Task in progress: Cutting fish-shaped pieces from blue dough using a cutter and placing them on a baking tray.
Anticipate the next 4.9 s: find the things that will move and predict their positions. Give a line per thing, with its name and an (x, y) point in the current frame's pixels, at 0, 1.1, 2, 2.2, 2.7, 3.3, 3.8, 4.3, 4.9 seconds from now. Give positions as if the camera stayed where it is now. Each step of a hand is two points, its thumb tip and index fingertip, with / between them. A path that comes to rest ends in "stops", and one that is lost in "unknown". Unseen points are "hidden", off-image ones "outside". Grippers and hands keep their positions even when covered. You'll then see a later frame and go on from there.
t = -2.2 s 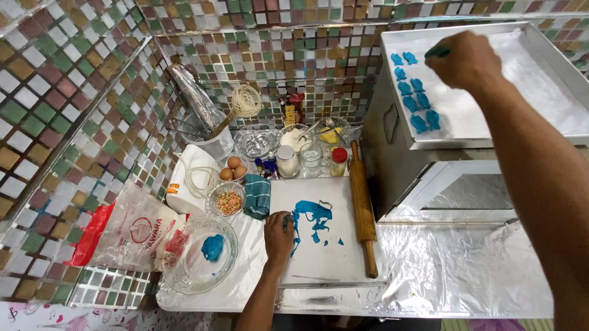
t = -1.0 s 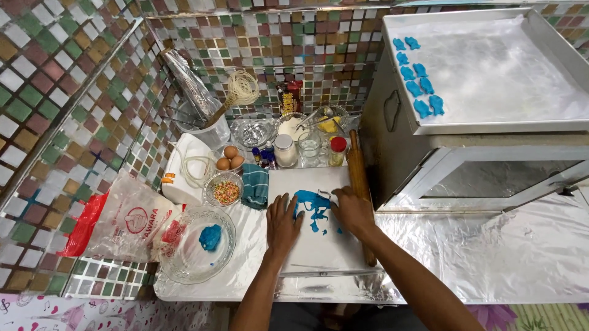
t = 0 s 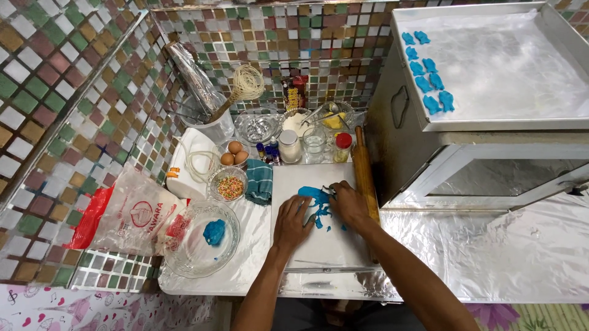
left hand: (314, 215)/(311, 198) (308, 214)/(310, 206) (311, 216)/(310, 210) (280, 207)/(283, 197) (285, 208)/(290, 201) stops
right hand: (332, 198)/(330, 189) (326, 203)/(324, 192) (333, 197)/(330, 187) (331, 201)/(327, 190) (333, 201)/(327, 192) (332, 204)/(327, 194) (326, 204)/(324, 196) (327, 202)/(326, 201) (325, 203)/(324, 200)

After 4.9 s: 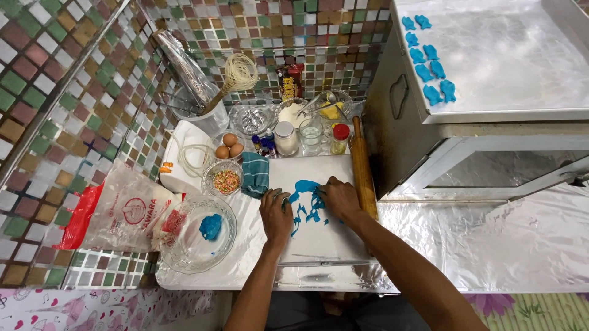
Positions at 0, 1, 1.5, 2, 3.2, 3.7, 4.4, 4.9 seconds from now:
small metal fish cookie cutter: (320, 191) (322, 188) (325, 187) (321, 190) (324, 189) (324, 189) (325, 189) (331, 212)

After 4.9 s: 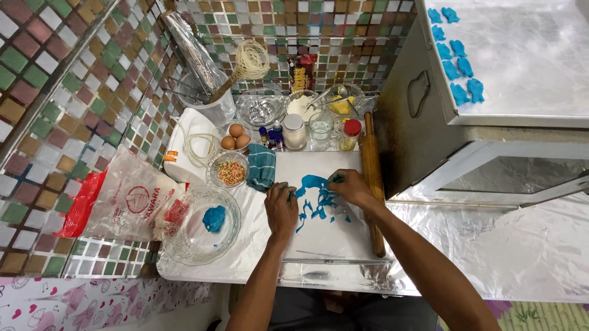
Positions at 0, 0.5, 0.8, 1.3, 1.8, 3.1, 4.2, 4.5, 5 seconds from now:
blue fish-shaped dough piece: (337, 179) (340, 184) (351, 200) (361, 205) (360, 205) (524, 46) (467, 18) (455, 14) (453, 27)
left hand: (292, 196)/(295, 191) (287, 195)/(292, 184) (292, 196)/(294, 183) (351, 213)/(354, 205) (352, 211)/(353, 206) (287, 196)/(284, 185) (289, 197)/(287, 187) stops
right hand: (326, 185)/(327, 182) (340, 191)/(331, 179) (350, 207)/(334, 179) (368, 213)/(355, 177) (360, 214)/(356, 198) (521, 43)/(515, 37) (463, 18)/(478, 10) (459, 9)/(459, 8) (457, 22)/(463, 20)

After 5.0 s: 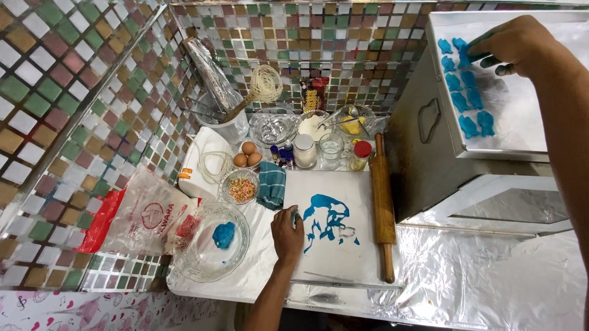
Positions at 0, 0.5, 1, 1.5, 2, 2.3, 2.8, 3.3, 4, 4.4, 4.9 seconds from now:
small metal fish cookie cutter: (347, 232) (347, 232) (347, 232) (347, 232) (347, 232) (347, 232) (345, 232) (354, 226) (365, 224) (361, 225) (358, 222)
left hand: (297, 217)/(298, 207) (298, 217)/(298, 207) (300, 217)/(299, 207) (300, 217)/(299, 207) (298, 219)/(298, 208) (301, 220)/(302, 209) (334, 237)/(327, 212) (342, 236)/(337, 207) (339, 240)/(341, 235) (340, 251)/(343, 244) (341, 246)/(334, 226)
right hand: (468, 52)/(474, 49) (463, 59)/(477, 48) (484, 46)/(487, 34) (492, 54)/(478, 42) (469, 31)/(469, 8) (359, 196)/(360, 194) (353, 241)/(348, 227) (357, 238)/(357, 222) (369, 236)/(367, 221) (365, 235)/(362, 221) (361, 232)/(358, 217)

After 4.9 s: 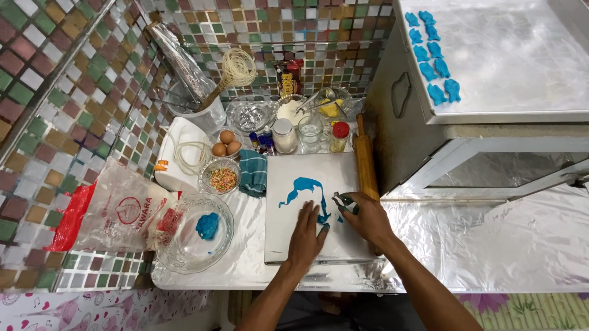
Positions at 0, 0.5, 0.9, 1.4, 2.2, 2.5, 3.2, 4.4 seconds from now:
small metal fish cookie cutter: (341, 200) (331, 195) (316, 193) (316, 203) (311, 196) hidden hidden hidden
rolled blue dough scraps: (315, 203) (301, 203) stops
left hand: (326, 225)/(318, 206) (291, 196)/(291, 185) stops
right hand: (344, 210)/(340, 195) (335, 204)/(333, 192) (324, 194)/(323, 189) (322, 209)/(319, 194) (307, 201)/(316, 193) (310, 191)/(312, 178) (308, 189)/(304, 180) (310, 196)/(299, 180)

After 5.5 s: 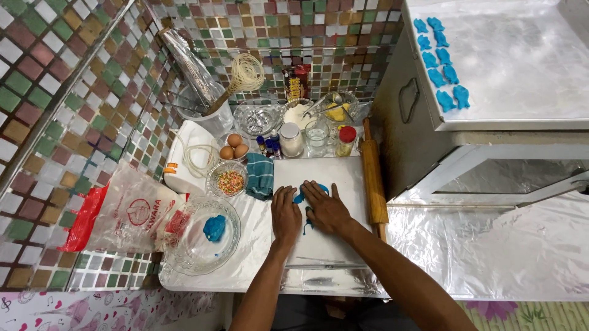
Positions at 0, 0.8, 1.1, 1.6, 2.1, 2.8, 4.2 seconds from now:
right hand: (306, 209)/(301, 189) (309, 211)/(302, 189) (302, 210)/(303, 187) (303, 210)/(302, 190) (297, 207)/(304, 187) (325, 187)/(312, 174) (325, 184)/(329, 173)

